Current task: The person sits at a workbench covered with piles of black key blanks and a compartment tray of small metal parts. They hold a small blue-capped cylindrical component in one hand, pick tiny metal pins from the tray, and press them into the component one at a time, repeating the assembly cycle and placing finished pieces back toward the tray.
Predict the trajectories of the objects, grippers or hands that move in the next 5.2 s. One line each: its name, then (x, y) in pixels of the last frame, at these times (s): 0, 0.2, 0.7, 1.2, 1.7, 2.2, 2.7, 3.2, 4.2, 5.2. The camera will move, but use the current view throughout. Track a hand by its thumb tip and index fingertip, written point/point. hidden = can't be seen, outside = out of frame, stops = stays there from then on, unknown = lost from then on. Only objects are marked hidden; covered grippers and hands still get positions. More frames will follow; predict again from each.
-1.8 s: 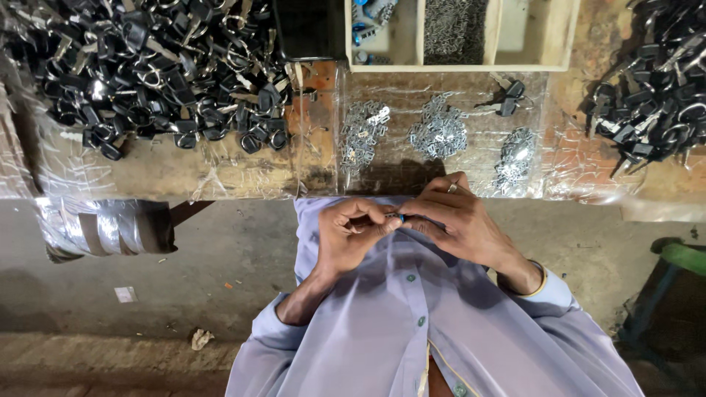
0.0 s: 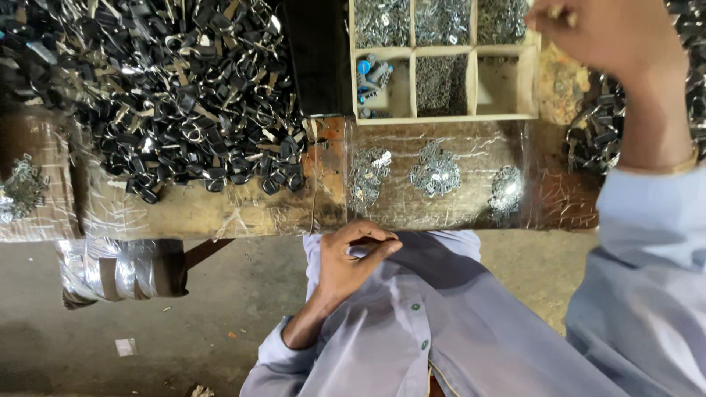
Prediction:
blue-capped lock cylinder: hidden hidden hidden (375, 76) (403, 77) (424, 89) stops
pair of black-headed keys on a ring: hidden hidden hidden hidden (581, 130) (493, 134) (486, 136) stops
left hand: (394, 244)/(384, 236) (379, 219)/(372, 209) (352, 126)/(367, 105) (378, 110)/(362, 107) (401, 82)/(407, 70) (419, 97)/(426, 83) (418, 100)/(424, 85) (418, 97)/(420, 79) (416, 103)/(412, 80) (419, 106)/(415, 86)
right hand: (533, 19)/(534, 13) (586, 113)/(589, 112) (576, 168)/(584, 140) (580, 163)/(595, 164) (580, 143)/(582, 136) (484, 155)/(486, 143) (492, 153)/(488, 143) (439, 105)/(444, 91) (439, 88)/(445, 77) (440, 91)/(436, 81)

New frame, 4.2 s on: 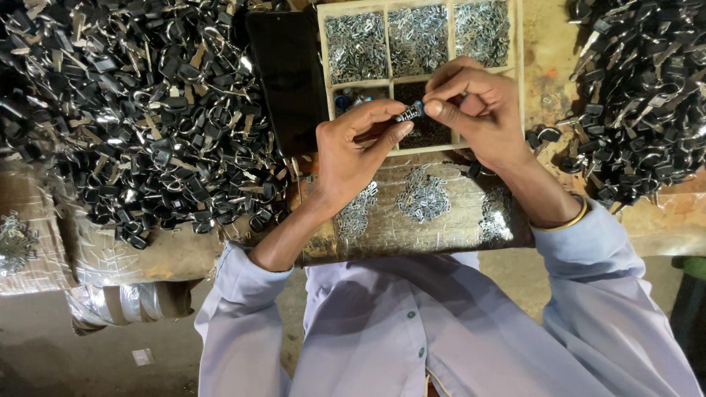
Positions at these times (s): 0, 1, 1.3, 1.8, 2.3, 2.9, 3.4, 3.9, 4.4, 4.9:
right hand: (428, 112)/(433, 101) (429, 115)/(424, 106) (424, 116)/(420, 109) (423, 124)/(416, 119) (432, 113)/(436, 100) (421, 115)/(418, 106) (430, 101)/(435, 97) (424, 109)/(421, 104) (425, 111)/(422, 102) (435, 104)/(438, 71)

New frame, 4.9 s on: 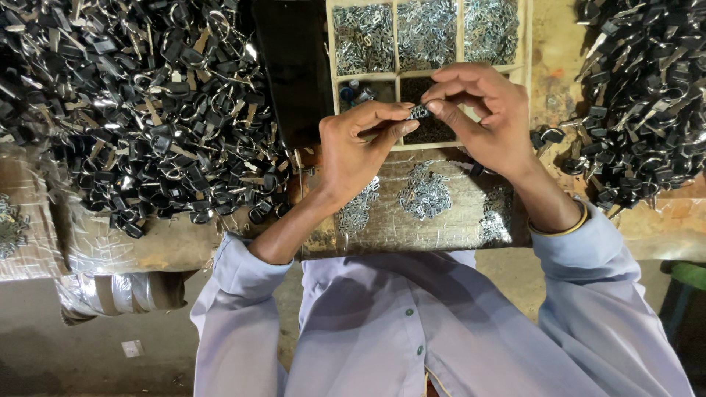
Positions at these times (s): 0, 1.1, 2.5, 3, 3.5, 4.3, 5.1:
blue-capped lock cylinder: (417, 112) (423, 110) (399, 252) (397, 244) (406, 242) (368, 245) (384, 240)
left hand: (408, 125)/(405, 111) (411, 121)/(411, 109) (393, 260)/(390, 244) (393, 255)/(387, 240) (401, 251)/(394, 240) (367, 253)/(359, 241) (384, 252)/(373, 238)
right hand: (433, 106)/(438, 72) (466, 99)/(440, 92) (450, 255)/(466, 231) (451, 264)/(445, 256) (420, 246)/(432, 237) (396, 242)/(403, 216) (413, 240)/(417, 232)

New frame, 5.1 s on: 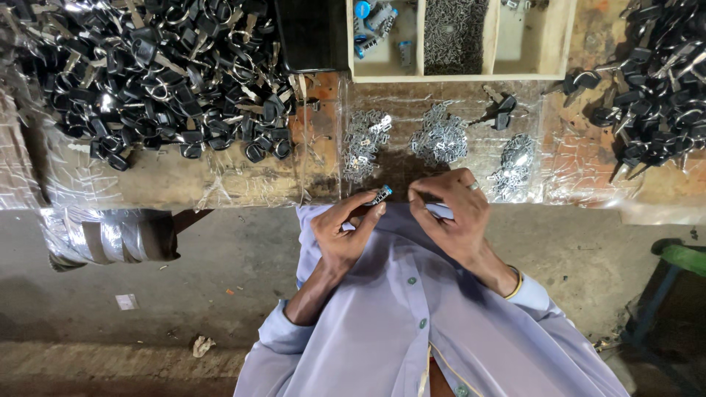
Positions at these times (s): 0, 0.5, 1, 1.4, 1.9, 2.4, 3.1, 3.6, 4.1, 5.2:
blue-capped lock cylinder: (381, 195) (387, 195) (366, 196) (380, 197) (385, 195) (359, 197) (394, 196) (397, 199) (418, 206) (402, 200)
left hand: (380, 207)/(369, 192) (379, 211)/(374, 193) (363, 207)/(353, 194) (378, 208)/(369, 193) (379, 209)/(373, 192) (357, 207)/(347, 195) (390, 209)/(383, 193) (387, 214)/(386, 201) (408, 219)/(408, 208) (396, 212)/(390, 199)
right hand: (413, 195)/(418, 186) (396, 203)/(406, 193) (385, 209)/(394, 183) (417, 199)/(415, 187) (397, 202)/(399, 184) (382, 201)/(380, 178) (418, 200)/(418, 195) (406, 211)/(417, 202) (424, 223)/(426, 213) (442, 222)/(446, 214)

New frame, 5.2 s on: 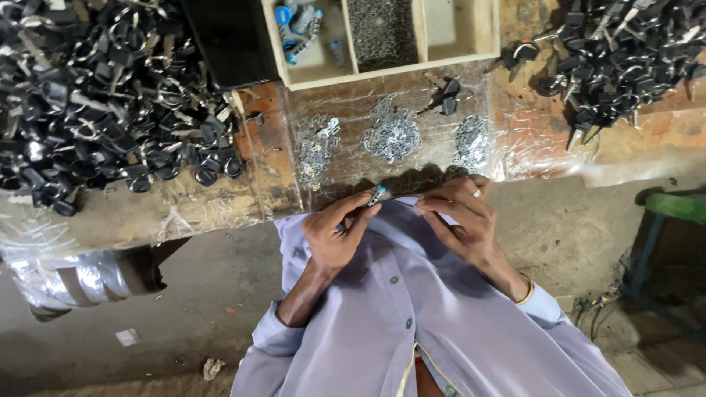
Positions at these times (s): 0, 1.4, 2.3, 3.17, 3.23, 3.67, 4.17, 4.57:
blue-capped lock cylinder: (376, 195) (377, 191) (390, 213) (371, 197) (372, 198) (414, 201) hidden hidden
pair of black-headed keys on a ring: (448, 96) (448, 96) (448, 96) (425, 184) (423, 185) hidden hidden hidden
left hand: (373, 208)/(364, 196) (371, 204)/(367, 192) (381, 226)/(384, 213) (369, 200)/(366, 191) (368, 200)/(367, 191) (386, 211)/(368, 199) (383, 203)/(370, 194) (358, 181)/(352, 172)
right hand: (419, 210)/(422, 202) (397, 202)/(388, 193) (395, 231)/(396, 211) (413, 193)/(414, 175) (405, 196)/(405, 179) (438, 180)/(412, 171) outside (517, 70)/(529, 52)

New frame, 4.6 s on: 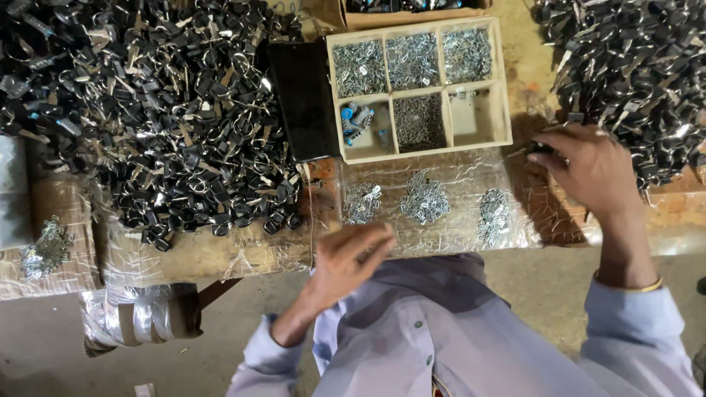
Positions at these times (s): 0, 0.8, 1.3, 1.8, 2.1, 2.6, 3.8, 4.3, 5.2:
pair of black-headed keys on a ring: (541, 149) (497, 172) (486, 170) (471, 168) stops
left hand: (392, 240)/(388, 232) (386, 140)/(382, 124) (404, 139)/(407, 119) (403, 135)/(400, 116) (402, 137)/(396, 119) (402, 138)/(396, 120) (405, 138)/(401, 119) (406, 144)/(401, 125) (413, 270)/(412, 238)
right hand: (534, 154)/(544, 140) (490, 177)/(506, 167) (469, 158)/(472, 148) (514, 325)/(463, 333) outside outside (428, 114)/(439, 107) (418, 123)/(420, 121) (414, 132)/(411, 112)

